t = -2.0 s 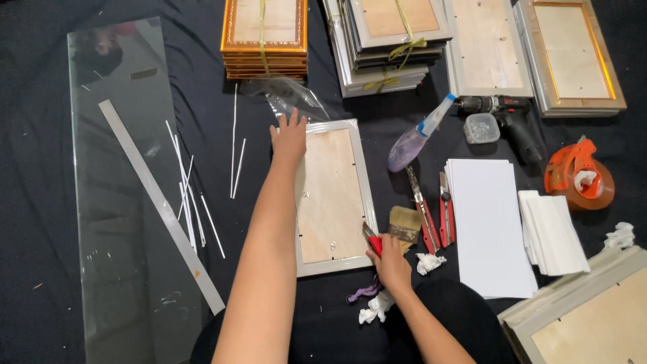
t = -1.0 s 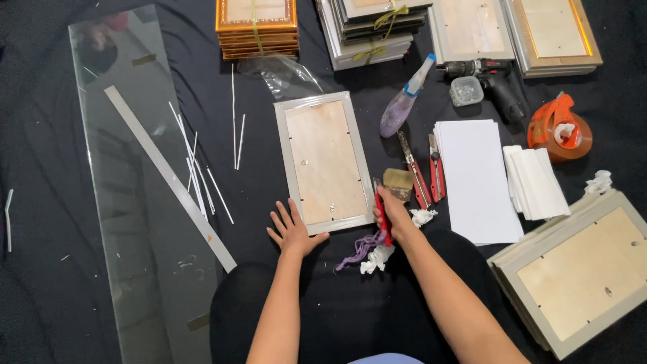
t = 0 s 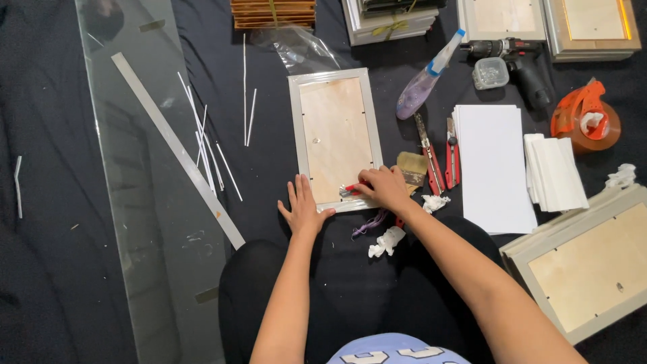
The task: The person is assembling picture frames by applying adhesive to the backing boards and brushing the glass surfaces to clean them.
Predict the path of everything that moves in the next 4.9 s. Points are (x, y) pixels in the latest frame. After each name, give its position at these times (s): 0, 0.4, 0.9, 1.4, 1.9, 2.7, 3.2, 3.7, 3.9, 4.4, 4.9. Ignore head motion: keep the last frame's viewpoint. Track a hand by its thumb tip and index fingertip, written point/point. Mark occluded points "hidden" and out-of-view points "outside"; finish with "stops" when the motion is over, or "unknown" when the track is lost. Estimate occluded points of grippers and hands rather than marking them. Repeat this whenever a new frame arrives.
red utility knife with purple cord: (358, 188) (357, 186) (353, 185) (353, 185) (353, 193) (356, 196) (339, 185) (340, 181) (339, 179) (335, 180) (323, 190)
left hand: (334, 211)/(304, 176) (327, 205)/(305, 175) (327, 203)/(305, 174) (327, 203)/(305, 174) (326, 203)/(305, 174) (328, 204)/(306, 173) (323, 196)/(303, 177) stops
right hand: (355, 188)/(364, 184) (355, 187)/(362, 181) (349, 188)/(354, 180) (360, 191)/(356, 181) (368, 198)/(359, 188) (367, 207)/(363, 198) (337, 193)/(337, 182) (339, 190)/(338, 178) (339, 188)/(337, 177) (333, 188)/(334, 178) (320, 190)/(327, 184)

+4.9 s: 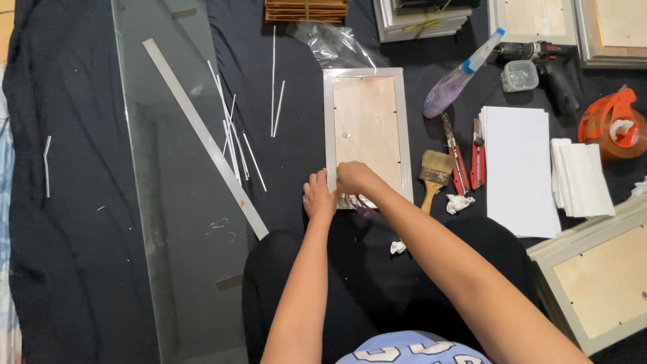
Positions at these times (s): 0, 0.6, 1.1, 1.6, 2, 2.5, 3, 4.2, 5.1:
red utility knife with purple cord: (341, 186) (353, 181) (367, 176) (393, 185) (390, 181) (385, 180) (393, 182) (414, 177) (384, 126)
left hand: (339, 189)/(326, 175) (337, 192)/(325, 183) (343, 193)/(323, 170) (371, 211)/(367, 179) (372, 210)/(369, 178) (364, 208)/(370, 178) (369, 210)/(370, 178) (378, 206)/(368, 176) (378, 206)/(365, 188)
right hand: (339, 185)/(345, 180) (315, 180)/(324, 178) (373, 181)/(363, 156) (383, 196)/(398, 175) (385, 192)/(396, 176) (376, 182)/(395, 169) (390, 177)/(399, 172) (418, 165)/(409, 173) (374, 129)/(390, 117)

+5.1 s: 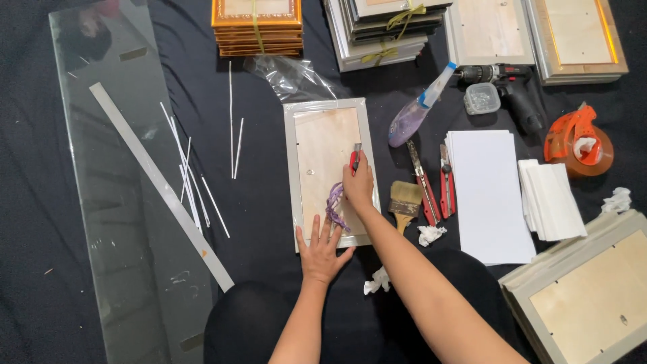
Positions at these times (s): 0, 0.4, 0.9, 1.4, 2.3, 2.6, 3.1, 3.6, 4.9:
red utility knife with purple cord: (355, 162) (355, 160) (366, 169) (376, 163) (338, 123) (335, 121) (335, 121) (336, 111) (334, 122)
left hand: (354, 246)/(340, 227) (352, 245)/(339, 226) (353, 246)/(342, 218) stops
right hand: (345, 166)/(361, 152) (344, 161)/(361, 151) (362, 157)/(368, 151) (375, 149)/(370, 158) (338, 129)/(341, 116) (340, 128)/(338, 113) (338, 127)/(336, 114) (335, 115)/(345, 111) (339, 123)/(340, 121)

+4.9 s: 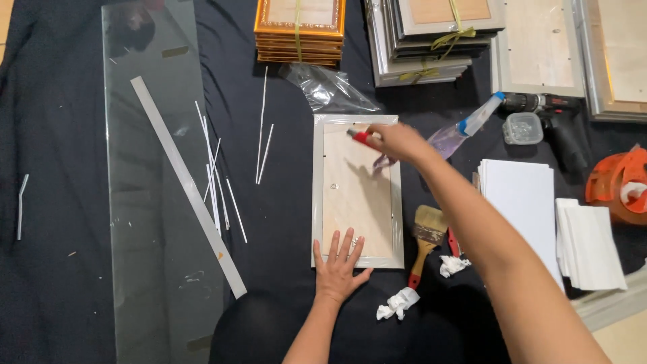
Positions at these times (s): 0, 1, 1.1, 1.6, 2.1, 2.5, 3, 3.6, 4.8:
red utility knife with purple cord: (365, 139) (347, 158) (347, 157) (345, 161) (337, 159) (334, 156) (329, 155) (323, 154) (436, 229)
left hand: (371, 268)/(362, 236) (372, 269)/(364, 240) (372, 268)/(365, 239) (372, 268)/(365, 239) (374, 268)/(365, 239) (374, 267)/(366, 238) (378, 269)/(364, 241) (373, 267)/(366, 243) (332, 206)/(330, 193)
right hand: (370, 141)/(371, 138) (353, 167)/(346, 151) (354, 167)/(347, 150) (347, 172)/(344, 155) (346, 169)/(344, 156) (336, 163)/(338, 158) (299, 159)/(307, 162) (300, 155)/(303, 162) (438, 225)/(439, 219)

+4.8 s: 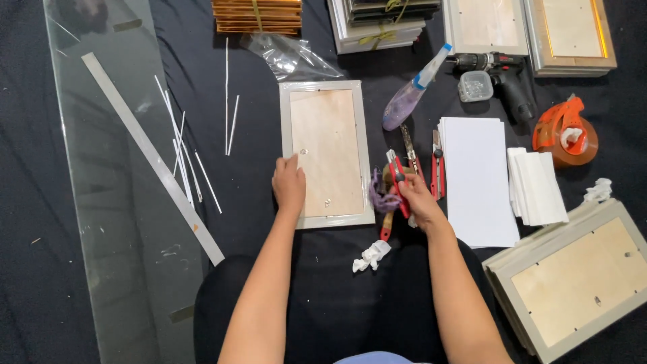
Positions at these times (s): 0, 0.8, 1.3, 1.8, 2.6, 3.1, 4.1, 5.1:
plywood backing board: (327, 153) (329, 149) (330, 150) (329, 148) (265, 150) (272, 160) (251, 159) (251, 159)
red utility knife with purple cord: (398, 184) (388, 167) (385, 170) (382, 175) (381, 168) (386, 182) stops
wooden paintbrush with red tip: (391, 200) (391, 200) (391, 200) (391, 200) (391, 200) (391, 200) (391, 200) (370, 161)
left hand: (300, 170)/(297, 158) (303, 151)/(300, 149) (300, 145)/(299, 146) (294, 153)/(292, 151) (217, 150)/(227, 142) (277, 131)/(282, 117) (231, 180)/(204, 169) (302, 213)/(288, 199)
right hand: (400, 180)/(401, 176) (381, 177)/(386, 173) (378, 177)/(382, 163) (375, 178)/(379, 163) (374, 175)/(380, 164) (350, 189)/(347, 183) (421, 180)/(422, 186) (391, 177)/(401, 169)

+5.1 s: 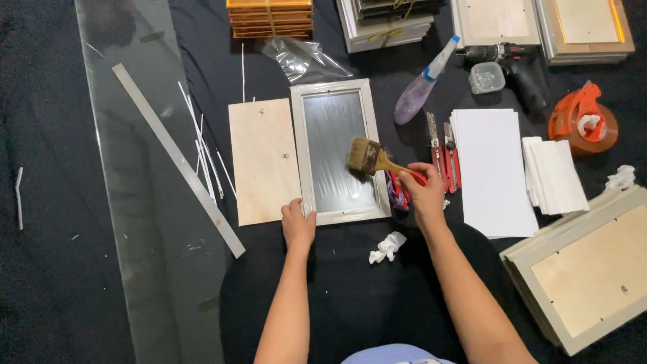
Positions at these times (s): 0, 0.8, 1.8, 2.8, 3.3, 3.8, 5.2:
wooden paintbrush with red tip: (378, 160) (356, 187) (328, 190) (333, 170) (355, 139) (364, 99) (314, 95)
right hand: (399, 174)/(410, 166) (357, 170)/(363, 175) (335, 184)/(341, 182) (338, 163)/(342, 163) (359, 127)/(364, 129) (366, 94)/(369, 91) (312, 71)/(319, 73)

